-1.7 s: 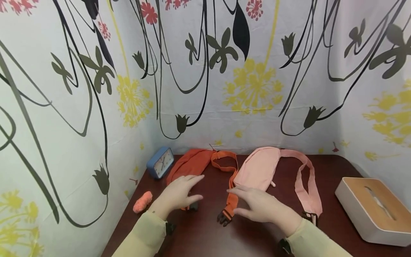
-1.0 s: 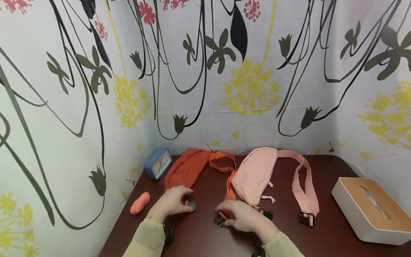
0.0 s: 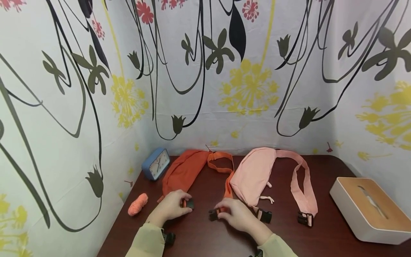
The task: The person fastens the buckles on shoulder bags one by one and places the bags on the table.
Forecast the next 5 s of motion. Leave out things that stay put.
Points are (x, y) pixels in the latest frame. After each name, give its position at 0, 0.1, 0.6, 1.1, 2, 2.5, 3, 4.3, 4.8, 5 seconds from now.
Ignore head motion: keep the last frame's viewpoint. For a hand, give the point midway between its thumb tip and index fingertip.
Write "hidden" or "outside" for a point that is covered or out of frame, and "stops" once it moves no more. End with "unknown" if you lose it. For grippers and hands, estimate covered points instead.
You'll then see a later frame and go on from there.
right hand: (219, 213) (219, 212) (216, 205) (211, 200) (205, 199) (204, 200) (206, 198) (205, 198) stops

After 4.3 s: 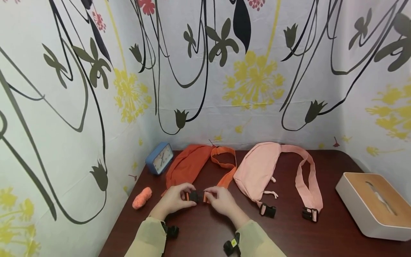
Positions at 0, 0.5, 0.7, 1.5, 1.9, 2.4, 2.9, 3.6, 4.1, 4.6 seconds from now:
left hand: (199, 197) (200, 198) (200, 198) (198, 199) (199, 199) (199, 199) (199, 199) (200, 199) (210, 193) (230, 190)
right hand: (208, 193) (207, 193) (205, 194) (205, 195) (204, 194) (203, 194) (203, 194) (204, 194) (209, 189) (230, 184)

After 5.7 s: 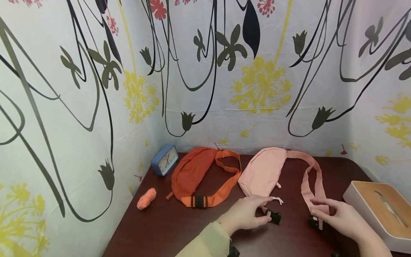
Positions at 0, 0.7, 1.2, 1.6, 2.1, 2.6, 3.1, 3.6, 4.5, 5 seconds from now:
right hand: (316, 205) (312, 219) (307, 214) (301, 207) (292, 202) (287, 203) (286, 205) (285, 206) (283, 209) (283, 210)

